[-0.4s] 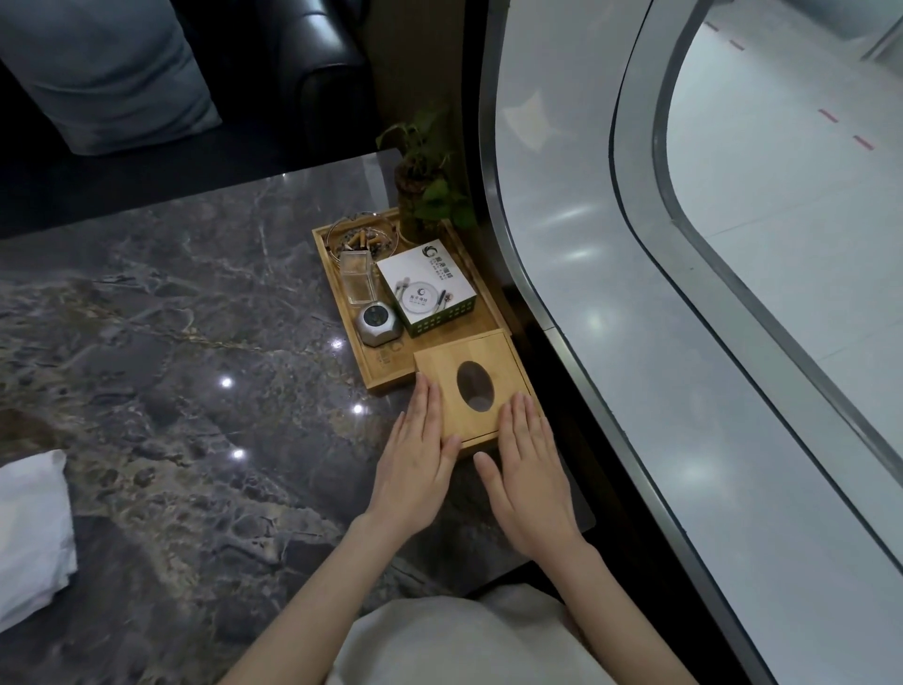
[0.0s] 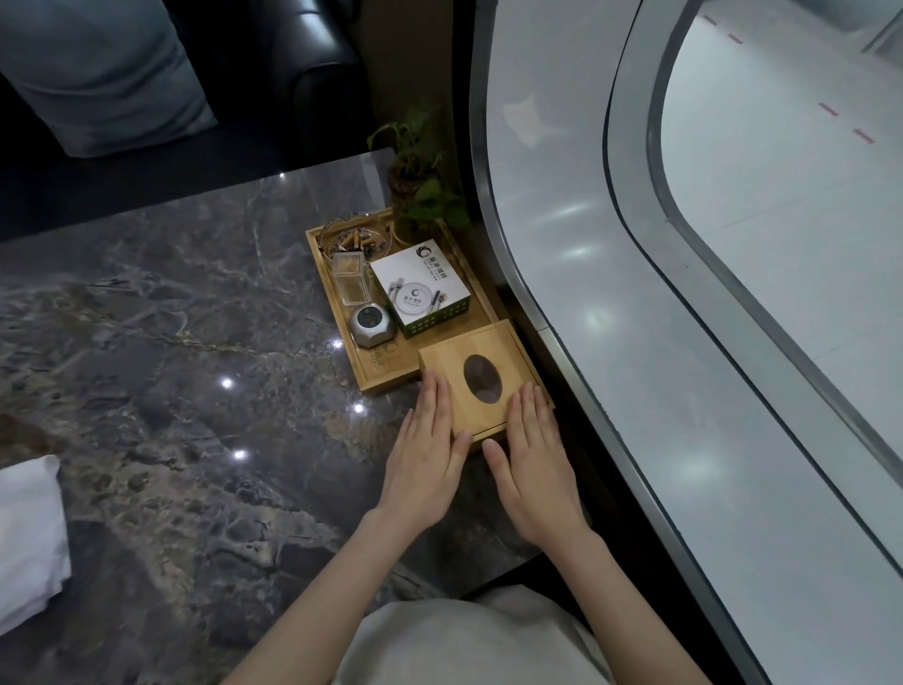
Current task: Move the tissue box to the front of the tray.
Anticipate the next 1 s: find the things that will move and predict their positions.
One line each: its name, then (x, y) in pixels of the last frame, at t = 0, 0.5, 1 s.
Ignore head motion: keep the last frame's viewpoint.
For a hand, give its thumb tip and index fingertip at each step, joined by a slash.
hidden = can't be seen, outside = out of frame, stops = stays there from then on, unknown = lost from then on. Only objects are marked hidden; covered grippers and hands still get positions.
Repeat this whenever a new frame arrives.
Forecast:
left hand: (471, 426)/(441, 373) (477, 422)/(444, 371) (440, 371)/(449, 377)
right hand: (488, 438)/(515, 386) (492, 435)/(518, 383) (484, 388)/(483, 369)

